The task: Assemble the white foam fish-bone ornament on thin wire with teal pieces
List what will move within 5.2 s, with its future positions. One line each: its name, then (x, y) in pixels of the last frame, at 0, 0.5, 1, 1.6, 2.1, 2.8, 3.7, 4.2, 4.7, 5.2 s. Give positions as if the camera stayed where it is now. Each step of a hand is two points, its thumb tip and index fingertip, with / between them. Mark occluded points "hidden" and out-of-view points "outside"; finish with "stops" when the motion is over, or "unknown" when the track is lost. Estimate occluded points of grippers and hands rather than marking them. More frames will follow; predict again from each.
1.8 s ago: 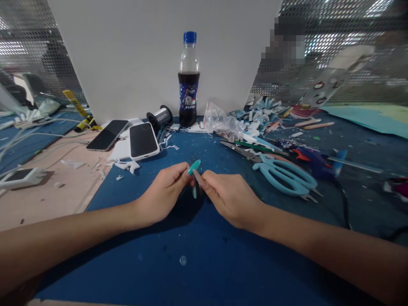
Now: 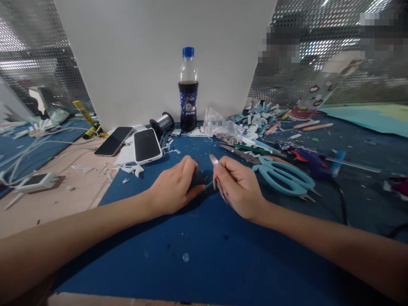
thin wire with tiny beads: (206, 178) (209, 174) (200, 171) stops
left hand: (202, 183)/(195, 177) (202, 186)/(201, 189) (194, 165)/(189, 178) (194, 162)/(188, 177) (194, 163)/(188, 178) (195, 163)/(188, 177) (193, 163)/(189, 175) (194, 164)/(189, 176) (196, 166)/(191, 177) (195, 168)/(186, 178)
right hand: (215, 164)/(218, 184) (214, 161)/(217, 181) (205, 169)/(218, 191) (206, 170)/(221, 182) (205, 169)/(222, 185) (205, 169)/(219, 183) (199, 169)/(212, 185) (199, 170)/(213, 186) (200, 167)/(210, 184) (200, 167)/(206, 187)

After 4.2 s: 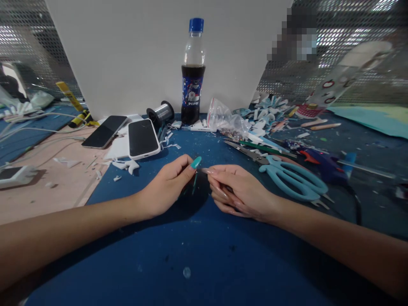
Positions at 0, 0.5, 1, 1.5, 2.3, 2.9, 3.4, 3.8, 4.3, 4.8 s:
thin wire with tiny beads: (201, 171) (203, 172) (203, 174) (202, 178) (208, 176) (204, 182) (212, 177) (227, 169) (245, 165) (245, 162)
left hand: (198, 163)/(191, 177) (201, 166)/(195, 178) (200, 168)/(188, 179) (199, 171)/(189, 185) (188, 168)/(179, 184) (197, 175)/(191, 189) (197, 168)/(194, 177) (212, 193)/(203, 202) (233, 184)/(226, 179) (227, 187)/(225, 187)
right hand: (205, 171)/(221, 190) (206, 167)/(218, 188) (206, 167)/(213, 191) (203, 172)/(207, 188) (223, 150)/(228, 169) (214, 184)/(208, 196) (226, 148)/(229, 166) (245, 133)/(241, 150) (253, 133)/(249, 152) (254, 131)/(248, 151)

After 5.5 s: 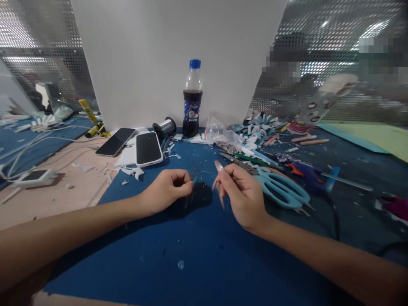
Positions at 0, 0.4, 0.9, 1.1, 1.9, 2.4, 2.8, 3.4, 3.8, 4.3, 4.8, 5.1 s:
thin wire with tiny beads: (205, 180) (202, 179) (203, 183) (203, 183) (203, 183) (202, 183) (201, 183) (199, 182) (201, 186) (201, 189) (204, 185) (202, 181)
left hand: (194, 185)/(186, 192) (192, 172)/(186, 181) (194, 178)/(189, 187) (194, 179)/(189, 188) (196, 179)/(190, 188) (196, 180)/(189, 189) (195, 177)/(189, 188) (194, 174)/(187, 187) (199, 183)/(189, 195) (203, 193)/(193, 204) (202, 193)/(193, 203) (195, 178)/(187, 189)
right hand: (220, 169)/(218, 185) (220, 176)/(217, 189) (217, 183)/(212, 195) (216, 184)/(211, 195) (216, 182)/(211, 195) (214, 183)/(211, 196) (210, 180)/(212, 195) (206, 182)/(210, 198) (203, 183)/(208, 198) (203, 177)/(207, 191) (215, 162)/(218, 174) (209, 167)/(212, 180)

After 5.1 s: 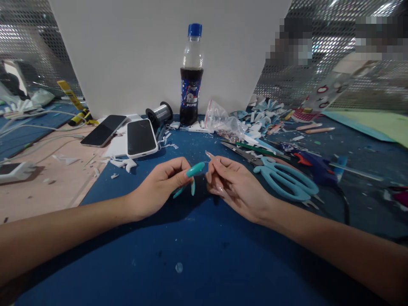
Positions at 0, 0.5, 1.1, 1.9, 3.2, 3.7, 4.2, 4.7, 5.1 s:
thin wire with tiny beads: (203, 173) (201, 168) (199, 167) (199, 168) (199, 174) (195, 176) (196, 179) (201, 176) (206, 179)
left hand: (195, 170)/(186, 182) (189, 162)/(184, 173) (189, 162)/(184, 175) (190, 162)/(183, 176) (195, 167)/(186, 179) (190, 164)/(180, 179) (184, 169)/(173, 186) (183, 167)/(173, 184) (194, 175)/(180, 188)
right hand: (211, 157)/(215, 172) (212, 160)/(212, 176) (210, 161)/(208, 174) (210, 159)/(208, 172) (200, 169)/(202, 182) (200, 168)/(203, 186) (205, 165)/(197, 183) (215, 153)/(225, 174) (218, 161)/(218, 170)

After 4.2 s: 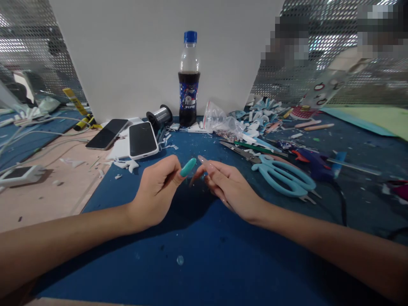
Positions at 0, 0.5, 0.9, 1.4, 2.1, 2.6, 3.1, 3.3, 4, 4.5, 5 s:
thin wire with tiny beads: (194, 177) (199, 174) (204, 176) (200, 184) (202, 174) (202, 173) (202, 174) (201, 173) (198, 176) stops
left hand: (183, 167)/(173, 184) (182, 165)/(173, 182) (193, 173)/(179, 185) (193, 176)/(181, 190) (152, 182)/(154, 184) (181, 168)/(178, 174) (179, 159)/(174, 167) (178, 156)/(172, 168) (190, 164)/(183, 181) (190, 165)/(184, 183) (191, 167)/(185, 184)
right hand: (202, 163)/(196, 181) (212, 152)/(222, 172) (215, 159)/(215, 169) (201, 180)/(203, 200) (211, 160)/(217, 184) (210, 160)/(216, 183) (210, 160)/(215, 182) (210, 160)/(215, 183) (206, 174)/(210, 196) (204, 177)/(208, 197) (202, 177)/(206, 198)

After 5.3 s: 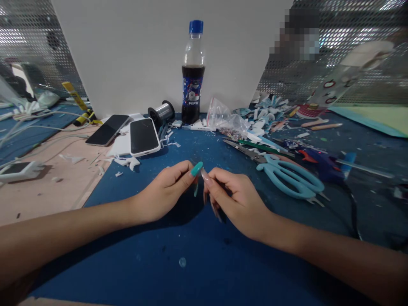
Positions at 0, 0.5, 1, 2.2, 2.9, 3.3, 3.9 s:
thin wire with tiny beads: (200, 178) (201, 183) (193, 175) (205, 183) (206, 193) (210, 176) (217, 173)
left hand: (197, 170)/(191, 184) (200, 177)/(192, 190) (184, 163)/(178, 179) (195, 183)/(186, 196) (199, 195)/(193, 205) (189, 177)/(180, 184) (189, 169)/(181, 176)
right hand: (204, 179)/(210, 199) (201, 182)/(206, 200) (202, 176)/(208, 196) (218, 178)/(212, 187) (211, 195)/(212, 212) (231, 147)/(234, 173) (232, 149)/(238, 171)

